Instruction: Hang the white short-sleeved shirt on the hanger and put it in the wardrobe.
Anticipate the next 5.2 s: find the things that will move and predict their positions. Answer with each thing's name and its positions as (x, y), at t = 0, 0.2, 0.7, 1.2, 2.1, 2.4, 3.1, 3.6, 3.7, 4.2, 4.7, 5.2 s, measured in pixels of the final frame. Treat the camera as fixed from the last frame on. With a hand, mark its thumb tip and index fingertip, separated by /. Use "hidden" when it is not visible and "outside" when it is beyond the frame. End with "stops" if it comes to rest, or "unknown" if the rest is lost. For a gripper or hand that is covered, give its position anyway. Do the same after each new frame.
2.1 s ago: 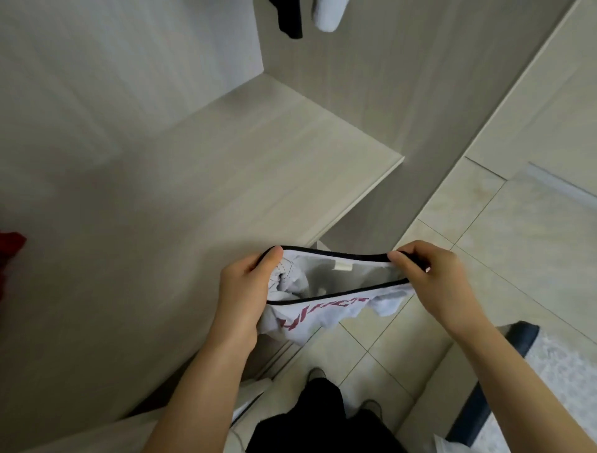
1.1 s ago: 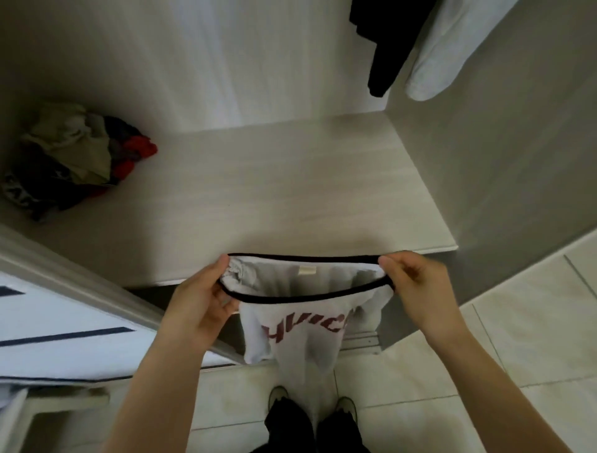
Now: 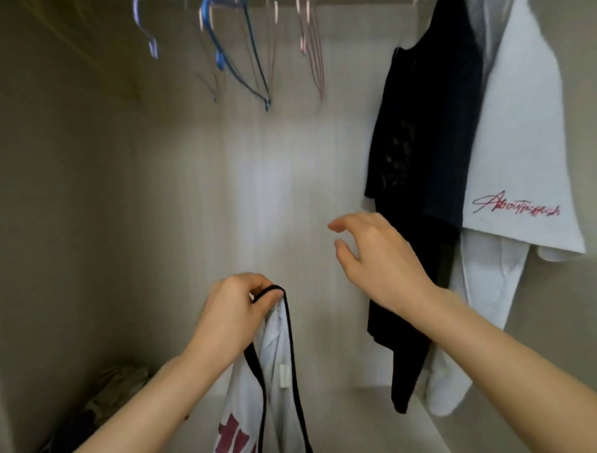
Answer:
white short-sleeved shirt with black trim and red letters: (261, 402) (266, 348) (278, 251) (261, 237) (266, 299) (288, 362) outside outside outside outside outside outside
pink wire hanger: (315, 51) (315, 51) (315, 51) (311, 43) (391, 51) (412, 195) (366, 322) outside outside outside outside outside
left hand: (278, 291)/(278, 301) (279, 244)/(275, 255) (284, 159)/(271, 173) (272, 149)/(263, 161) (269, 180)/(259, 197) (281, 215)/(274, 232) (268, 368)/(252, 409) outside outside outside outside outside
right hand: (339, 236)/(330, 219) (342, 159)/(333, 145) (347, 9)/(342, 30) (304, 9)/(304, 17) (405, 96)/(390, 93) (410, 228)/(409, 207) (388, 378)/(393, 374) outside outside outside outside outside

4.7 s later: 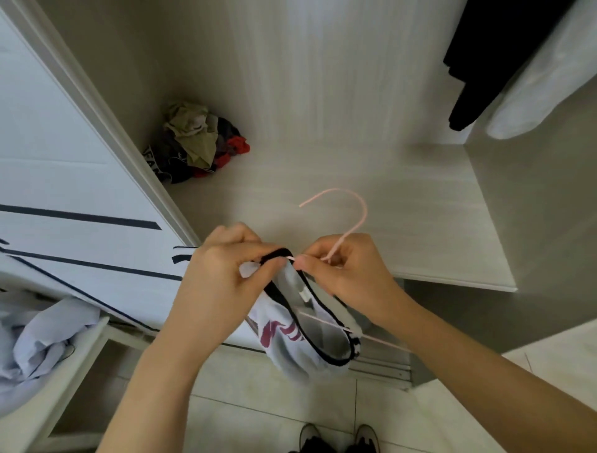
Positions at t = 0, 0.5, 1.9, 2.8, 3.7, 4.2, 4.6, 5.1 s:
white short-sleeved shirt with black trim and red letters: (289, 327) (286, 331) (262, 335) (283, 333) (294, 337) (295, 328) (295, 323) (368, 257)
pink wire hanger: (317, 276) (313, 273) (300, 265) (279, 282) (305, 253) (281, 265) (301, 253) (362, 113)
left hand: (284, 255)/(289, 246) (275, 269)/(278, 259) (259, 272)/(262, 270) (237, 292)/(242, 286) (198, 288)/(207, 291) (199, 297)/(206, 303) (212, 268)/(219, 271) (292, 201)/(289, 169)
right hand: (297, 258)/(302, 272) (301, 257)/(316, 238) (282, 325)/(279, 314) (357, 294)/(350, 294) (361, 268)/(352, 268) (371, 272)/(373, 271) (361, 263)/(352, 279) (423, 152)/(403, 155)

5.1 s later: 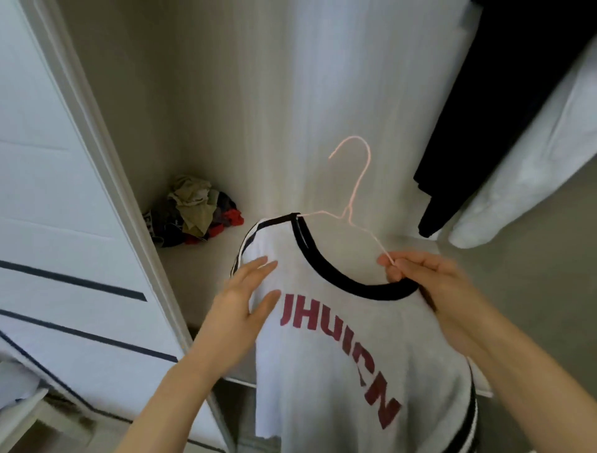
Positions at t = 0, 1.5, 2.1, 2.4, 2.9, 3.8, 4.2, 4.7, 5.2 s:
white short-sleeved shirt with black trim and red letters: (345, 355) (392, 92) (499, 49) (526, 10) outside outside outside outside outside
pink wire hanger: (345, 224) outside outside outside outside outside outside outside hidden
left hand: (279, 292)/(280, 260) outside outside outside outside outside outside outside (439, 95)/(459, 31)
right hand: (395, 262)/(378, 264) outside outside outside outside outside outside outside (559, 9)/outside

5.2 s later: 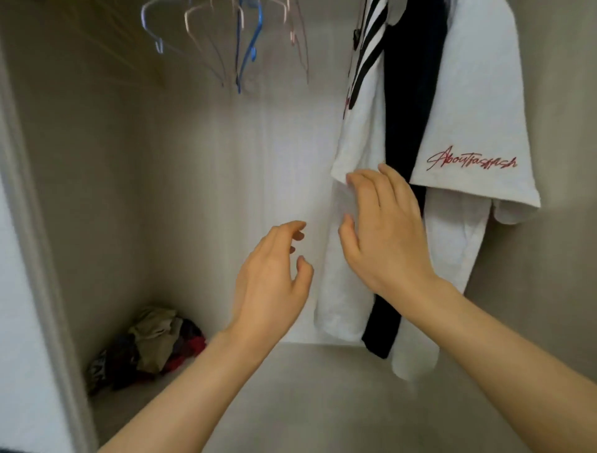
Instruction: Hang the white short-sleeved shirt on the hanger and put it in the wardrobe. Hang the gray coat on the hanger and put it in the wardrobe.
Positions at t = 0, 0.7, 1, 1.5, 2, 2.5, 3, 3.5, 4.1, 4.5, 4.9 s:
left hand: (301, 258)/(304, 222) outside outside outside outside outside outside outside outside outside outside
right hand: (350, 213)/(356, 178) outside outside outside outside outside outside outside outside outside outside

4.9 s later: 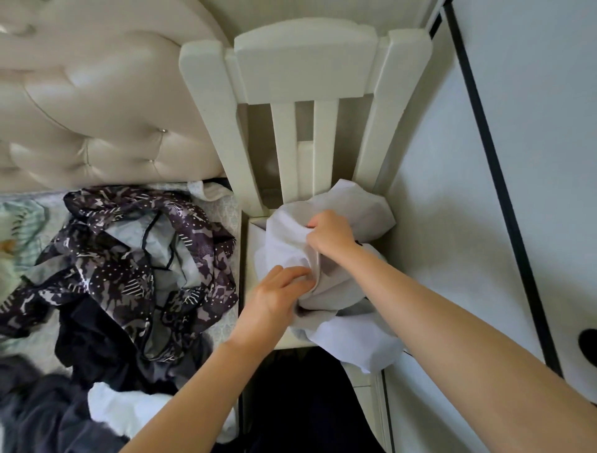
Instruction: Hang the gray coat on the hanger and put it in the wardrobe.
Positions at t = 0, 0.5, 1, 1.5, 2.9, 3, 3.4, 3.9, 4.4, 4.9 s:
light gray hooded coat: (326, 276) (338, 270) (371, 292) (389, 356) hidden hidden hidden hidden hidden hidden
left hand: (298, 290)/(312, 282) (303, 298)/(305, 256) (275, 252)/(247, 211) (317, 230)/(309, 245) unknown
right hand: (308, 228)/(309, 231) (398, 214)/(379, 206) outside outside unknown

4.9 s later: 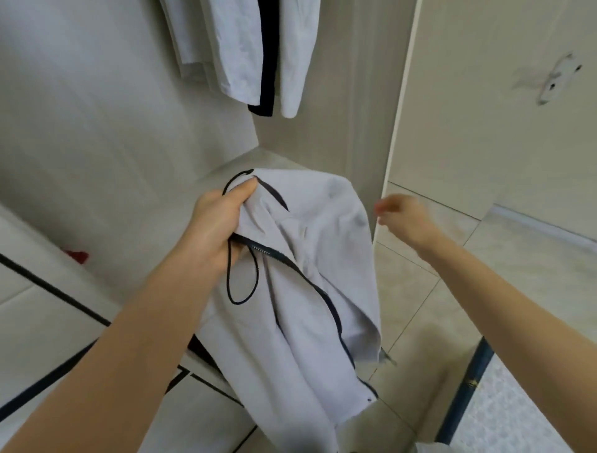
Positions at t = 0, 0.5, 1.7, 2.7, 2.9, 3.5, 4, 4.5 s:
light gray hooded coat: (298, 299) (275, 267) (307, 203) (222, 96) (193, 51) outside outside outside
left hand: (256, 182)/(263, 186) (221, 113)/(232, 130) (173, 175)/(162, 170) outside outside outside outside outside
right hand: (380, 215)/(373, 212) (296, 222)/(307, 227) (292, 123)/(306, 124) (207, 10)/(240, 15) outside outside unknown

